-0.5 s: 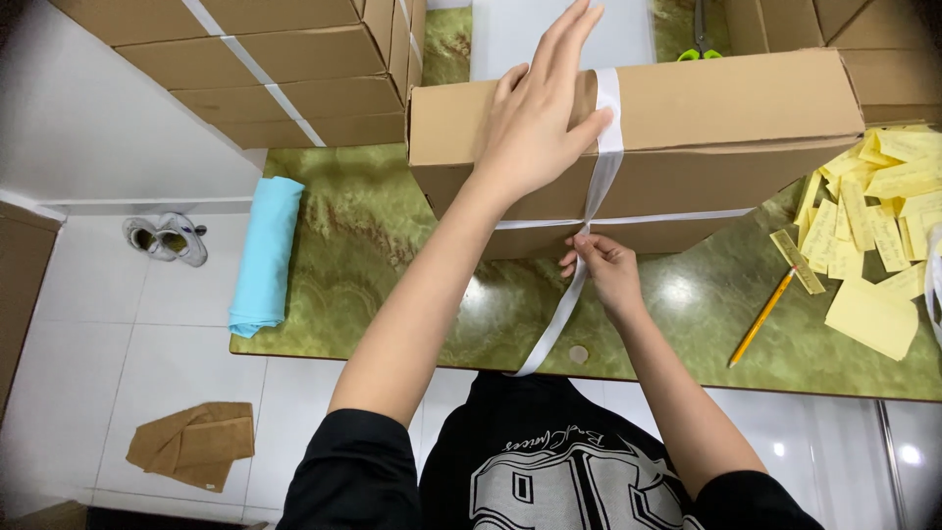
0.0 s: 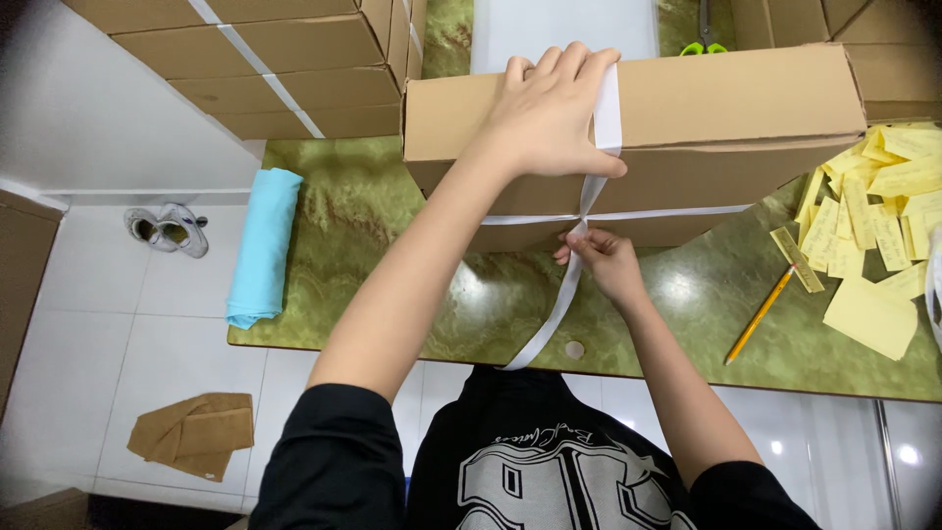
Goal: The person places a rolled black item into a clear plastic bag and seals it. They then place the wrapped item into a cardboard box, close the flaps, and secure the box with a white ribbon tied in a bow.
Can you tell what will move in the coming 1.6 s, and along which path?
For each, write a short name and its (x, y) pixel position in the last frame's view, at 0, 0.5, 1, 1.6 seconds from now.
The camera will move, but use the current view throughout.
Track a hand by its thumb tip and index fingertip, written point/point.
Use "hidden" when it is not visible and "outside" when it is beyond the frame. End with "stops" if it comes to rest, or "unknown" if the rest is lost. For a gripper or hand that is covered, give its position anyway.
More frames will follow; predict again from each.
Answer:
brown cardboard box: (630, 147) (597, 140) (590, 162) (610, 286)
white ribbon: (583, 219) (565, 205) (550, 220) (504, 340)
left hand: (622, 178)/(616, 59) (578, 112)/(540, 80) (539, 118)/(503, 119) (506, 326)/(578, 191)
right hand: (568, 236)/(560, 250) (564, 284)/(552, 284) (575, 266)/(560, 257) (685, 177)/(629, 168)

